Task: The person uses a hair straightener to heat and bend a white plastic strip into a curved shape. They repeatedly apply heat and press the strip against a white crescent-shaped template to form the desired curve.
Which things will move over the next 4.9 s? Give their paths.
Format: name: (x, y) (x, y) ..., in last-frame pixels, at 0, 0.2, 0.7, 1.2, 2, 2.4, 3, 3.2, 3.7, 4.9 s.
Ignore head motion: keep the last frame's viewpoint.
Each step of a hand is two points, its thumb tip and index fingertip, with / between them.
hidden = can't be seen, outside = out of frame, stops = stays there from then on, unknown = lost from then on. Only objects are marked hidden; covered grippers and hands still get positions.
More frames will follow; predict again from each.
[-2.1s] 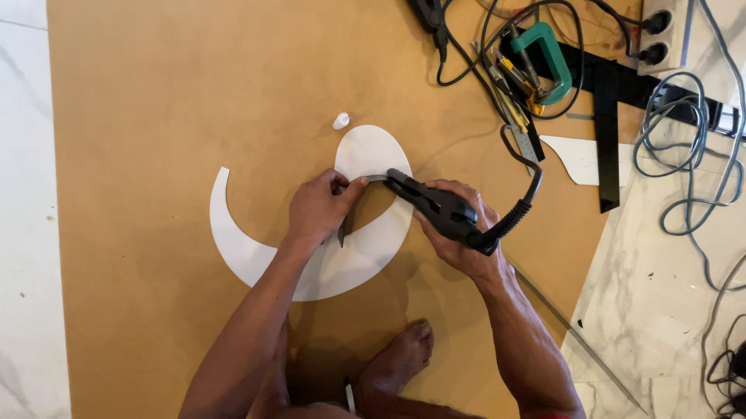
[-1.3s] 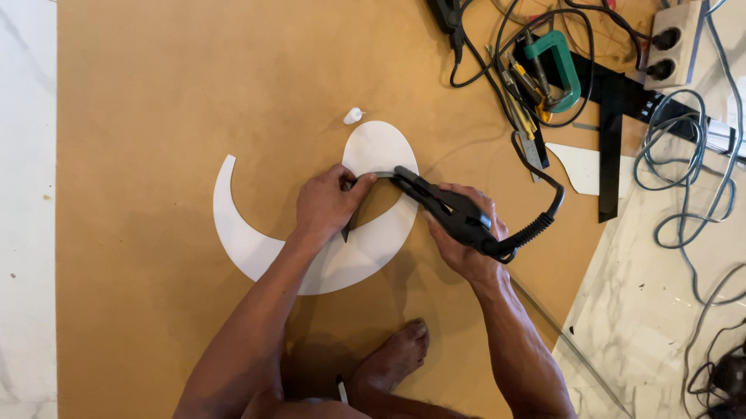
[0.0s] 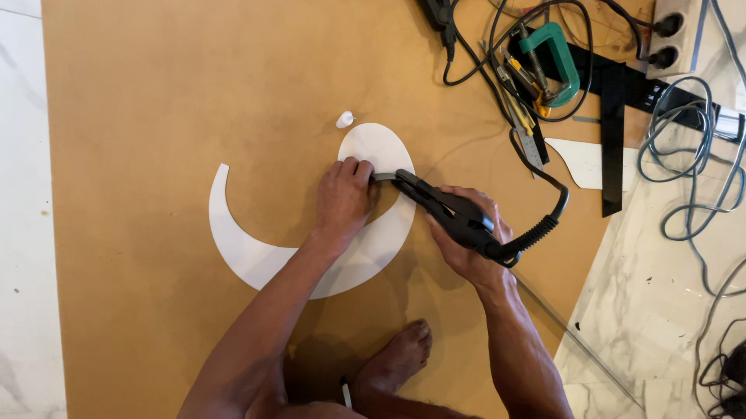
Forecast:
black hair straightener: (455, 215) (454, 216) (453, 215) (451, 210) (452, 210) (443, 206) (443, 205) (444, 205) (447, 208) (440, 211)
white crescent-shaped template: (340, 264) (340, 264) (340, 264) (340, 264) (340, 264) (340, 264) (340, 264) (340, 264) (340, 264) (324, 249)
curved grey plastic strip: (378, 176) (377, 176) (377, 177) (378, 175) (377, 176) (373, 176) (369, 177) (368, 178) (367, 177) (352, 172)
left hand: (372, 186)/(366, 177) (373, 185)/(367, 177) (373, 185)/(366, 178) (372, 180)/(364, 180) (373, 183)/(363, 180) (372, 184)/(362, 178) (373, 189)/(360, 170) (374, 189)/(360, 171) (372, 187)/(360, 171) (348, 191)/(342, 187)
right hand: (429, 214)/(455, 190) (428, 212)/(454, 188) (430, 213)/(455, 192) (427, 212)/(450, 187) (430, 208)/(450, 186) (420, 210)/(436, 183) (420, 210)/(436, 178) (422, 206)/(437, 178) (423, 211)/(444, 181) (419, 214)/(436, 185)

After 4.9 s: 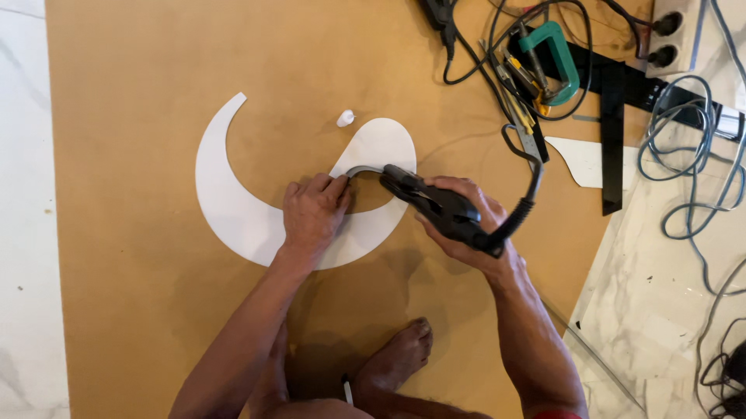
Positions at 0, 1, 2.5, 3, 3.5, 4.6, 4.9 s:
curved grey plastic strip: (354, 171) (352, 171) hidden hidden (376, 178) stops
left hand: (350, 190)/(344, 186) (355, 192)/(347, 173) (408, 201)/(412, 175) (400, 202)/(410, 174) (353, 184)/(350, 166) stops

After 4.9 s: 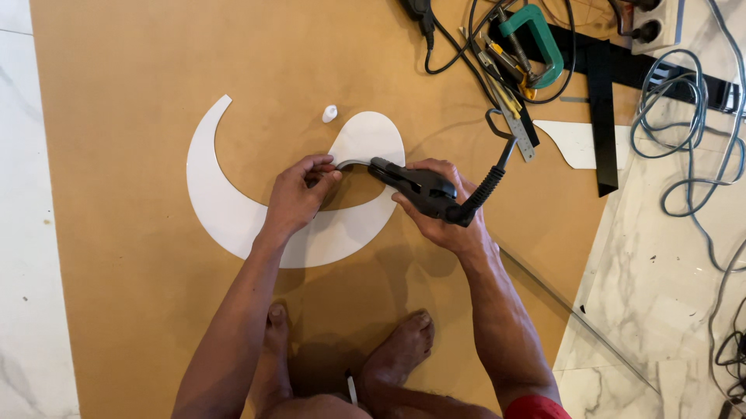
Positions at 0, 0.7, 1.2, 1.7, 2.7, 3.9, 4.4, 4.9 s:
black hair straightener: (421, 190) (421, 189) (423, 189) (423, 192) (439, 196) (442, 192) stops
white crescent-shaped template: (312, 236) (312, 236) (312, 236) (314, 235) (344, 253) stops
left hand: (339, 175)/(334, 161) (339, 175)/(333, 161) (333, 180)/(329, 163) (322, 254)/(300, 208) (363, 273)/(334, 232) (375, 276)/(342, 237) (375, 275)/(342, 236) (357, 270)/(338, 229)
right hand: (397, 193)/(416, 167) (397, 192)/(414, 165) (398, 191)/(413, 166) (398, 197)/(414, 168) (410, 201)/(428, 169) (412, 192)/(440, 167) stops

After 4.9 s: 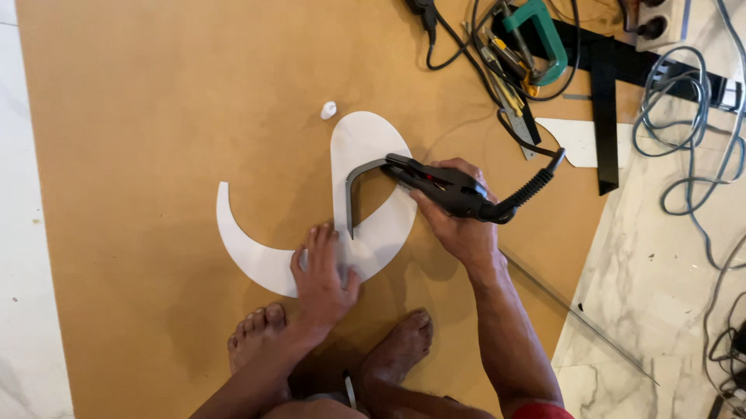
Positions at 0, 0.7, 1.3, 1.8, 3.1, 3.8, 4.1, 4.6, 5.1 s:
black hair straightener: (444, 189) (449, 195) (450, 198) (458, 195) (453, 190) stops
curved grey plastic strip: (353, 175) (358, 168) (354, 167) (352, 165) (363, 165) (376, 153) (373, 155) (383, 154) (384, 154)
left hand: (356, 268)/(336, 227) (366, 180)/(347, 165) (364, 181)/(338, 171) (365, 179)/(338, 172) (366, 179)/(341, 175) (374, 169)/(359, 158) (373, 170)/(359, 159) (378, 165)/(361, 154) (377, 165)/(360, 154)

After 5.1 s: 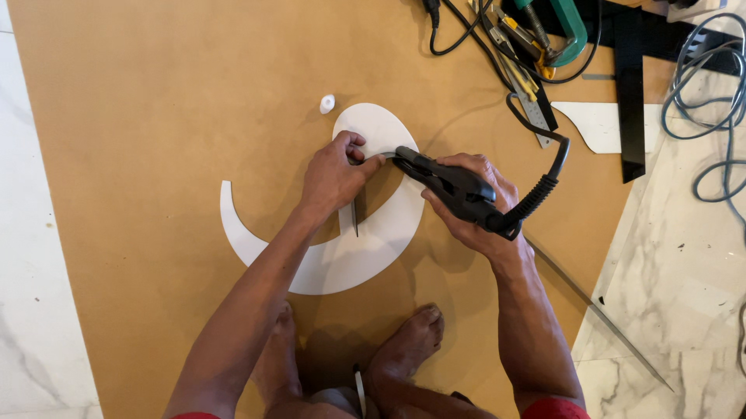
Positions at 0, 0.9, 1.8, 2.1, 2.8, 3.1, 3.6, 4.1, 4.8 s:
left hand: (381, 161)/(363, 149) (381, 162)/(362, 149) (376, 144)/(377, 109) (384, 158)/(376, 114) (385, 162)/(374, 114) (380, 163)/(372, 118) (381, 163)/(372, 140) (384, 170)/(370, 131) (380, 162)/(374, 160)

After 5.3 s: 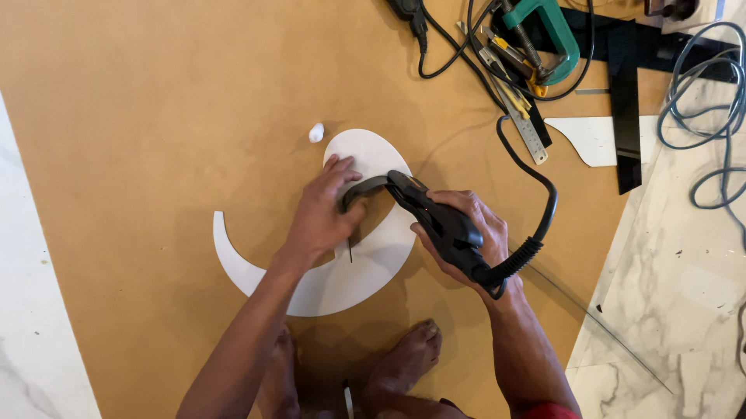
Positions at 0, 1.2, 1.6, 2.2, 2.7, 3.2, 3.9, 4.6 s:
small white glue bottle: (316, 133) (317, 135) (314, 165) (317, 178) (329, 175) (336, 176) (318, 177) (294, 165)
left hand: (366, 206)/(360, 183) (326, 142)/(317, 122) (301, 171)/(304, 152) (295, 184)/(303, 175) (303, 183)/(318, 174) (308, 180)/(321, 176) (298, 187)/(310, 177) (301, 183)/(282, 154)

